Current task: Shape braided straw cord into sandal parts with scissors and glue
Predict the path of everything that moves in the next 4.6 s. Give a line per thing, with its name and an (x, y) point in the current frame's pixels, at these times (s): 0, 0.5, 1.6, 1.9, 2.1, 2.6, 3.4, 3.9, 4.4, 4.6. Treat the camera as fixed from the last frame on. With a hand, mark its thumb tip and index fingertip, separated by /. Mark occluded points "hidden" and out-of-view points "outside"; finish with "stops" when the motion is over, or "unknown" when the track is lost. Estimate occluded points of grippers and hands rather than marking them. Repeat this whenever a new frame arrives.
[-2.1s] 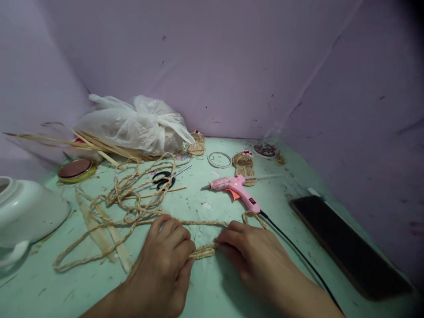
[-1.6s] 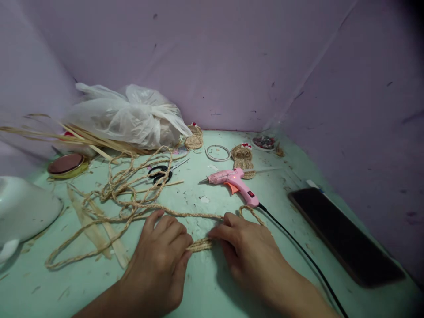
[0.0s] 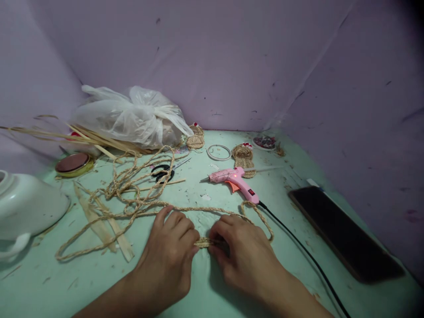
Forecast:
braided straw cord with coiled end: (204, 242) (194, 239) (191, 246) (184, 254) (188, 252) (196, 225) (187, 251) (195, 251) (195, 246) (193, 254)
left hand: (193, 245)/(200, 250) (164, 216)/(171, 202) (173, 249)/(182, 247) (172, 254)/(185, 226) (168, 258)/(173, 257) (191, 227)/(192, 223) (167, 242)/(167, 247) (180, 261)/(188, 239) (168, 228)/(184, 217) (187, 244)/(191, 240)
right hand: (215, 247)/(213, 246) (219, 245)/(212, 245) (203, 249)/(192, 232) (200, 252)/(194, 241) (206, 254)/(198, 245) (202, 234)/(204, 231) (210, 247)/(203, 244) (205, 261)/(208, 265) (200, 262)/(213, 275) (195, 269)/(202, 279)

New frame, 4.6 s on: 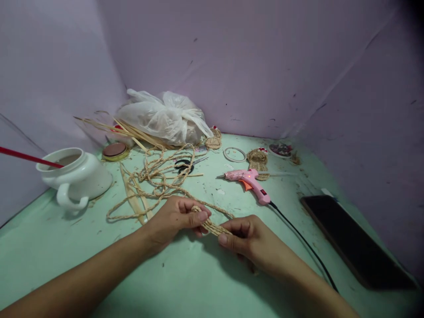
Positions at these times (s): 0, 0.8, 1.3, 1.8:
braided straw cord with coiled end: (212, 227) (210, 222) (204, 232) (212, 231)
left hand: (211, 216)/(210, 217) (203, 206)/(204, 212) (196, 214)/(199, 210) (204, 229)/(205, 238)
right hand: (213, 238)/(217, 249) (216, 236)/(213, 235) (224, 231)/(216, 233) (228, 231)/(220, 230)

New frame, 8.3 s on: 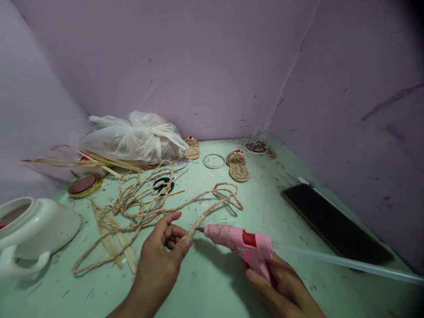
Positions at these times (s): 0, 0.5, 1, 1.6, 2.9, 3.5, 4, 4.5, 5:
braided straw cord with coiled end: (189, 234) (188, 235) (188, 234) (194, 244) (190, 238) stops
pink hot glue gun: hidden (246, 242) (245, 243) (255, 237) (244, 236) (243, 235) (241, 243) stops
left hand: (190, 234)/(179, 215) (190, 234)/(174, 211) (189, 233)/(175, 211) (184, 255)/(185, 255) (186, 243)/(186, 246) (186, 243)/(186, 246) (187, 242)/(187, 244) (188, 242)/(188, 244) (187, 242)/(189, 240)

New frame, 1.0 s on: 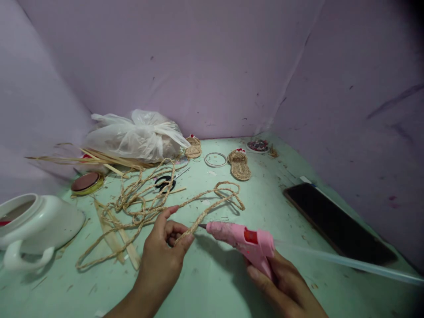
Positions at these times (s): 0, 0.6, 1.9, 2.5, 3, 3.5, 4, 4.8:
braided straw cord with coiled end: (189, 231) (195, 241) (192, 235) (191, 236) (192, 235) (193, 233) (192, 233) (192, 230)
pink hot glue gun: (246, 241) (257, 235) (245, 234) (245, 233) (242, 241) (242, 240) (242, 242) (247, 240)
left hand: (190, 231)/(177, 209) (185, 253)/(187, 252) (187, 241)/(187, 243) (187, 240)/(187, 243) (188, 239)/(188, 241) (189, 240)/(189, 241) (189, 239)/(190, 237) (186, 238)/(188, 234)
right hand: (250, 267)/(245, 251) (256, 259)/(247, 245) (250, 253)/(241, 241) (249, 253)/(238, 239) (250, 262)/(244, 255) (251, 263)/(245, 254) (251, 268)/(247, 268) (255, 259)/(250, 272)

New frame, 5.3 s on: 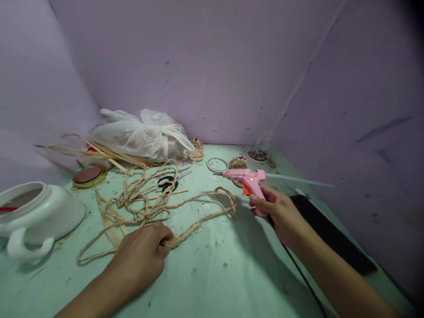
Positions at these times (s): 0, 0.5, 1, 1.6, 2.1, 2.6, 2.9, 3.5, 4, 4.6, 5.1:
braided straw cord with coiled end: (176, 240) (170, 240) (173, 235) (177, 240) (185, 244) (193, 250) (195, 250) (199, 253) (200, 248) (197, 250) (195, 252)
pink hot glue gun: (248, 179) (233, 188) stops
left hand: (163, 246)/(171, 247) (155, 241)/(164, 244) (157, 237)/(167, 241) (159, 245)/(166, 249) (167, 257)/(173, 263) (179, 270)/(180, 277) (184, 269)/(183, 279) (182, 258)/(182, 273) (195, 253)/(200, 237) (184, 242)/(189, 237) (182, 243)/(181, 248)
right hand: (248, 196)/(248, 192) (245, 196)/(241, 193) (221, 236)/(207, 228) (215, 238)/(211, 248) (210, 251)/(202, 253) (214, 251)/(204, 250) (214, 250)/(205, 249) (196, 274)/(201, 249) (214, 268)/(202, 247) (209, 265)/(204, 251) (209, 266)/(205, 248)

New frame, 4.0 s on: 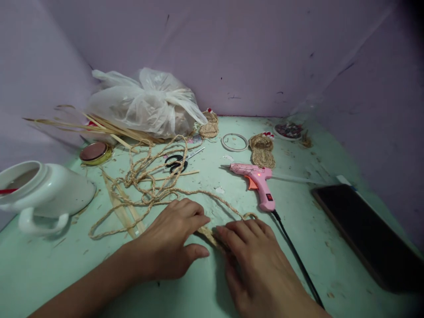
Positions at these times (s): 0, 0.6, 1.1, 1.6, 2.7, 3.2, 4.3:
braided straw cord with coiled end: (211, 238) (207, 239) (205, 241) (205, 244) (209, 247) stops
left hand: (204, 243)/(211, 225) (192, 229)/(199, 224) (190, 230)/(189, 235) (194, 243)/(199, 232) (194, 238)/(201, 228) (196, 241)/(199, 235) (193, 242)/(200, 235)
right hand: (226, 261)/(212, 237) (220, 255)/(214, 241) (220, 257)/(215, 238) (223, 258)/(214, 243) (235, 247)/(230, 249) (239, 252)/(225, 244) (220, 258)/(217, 255)

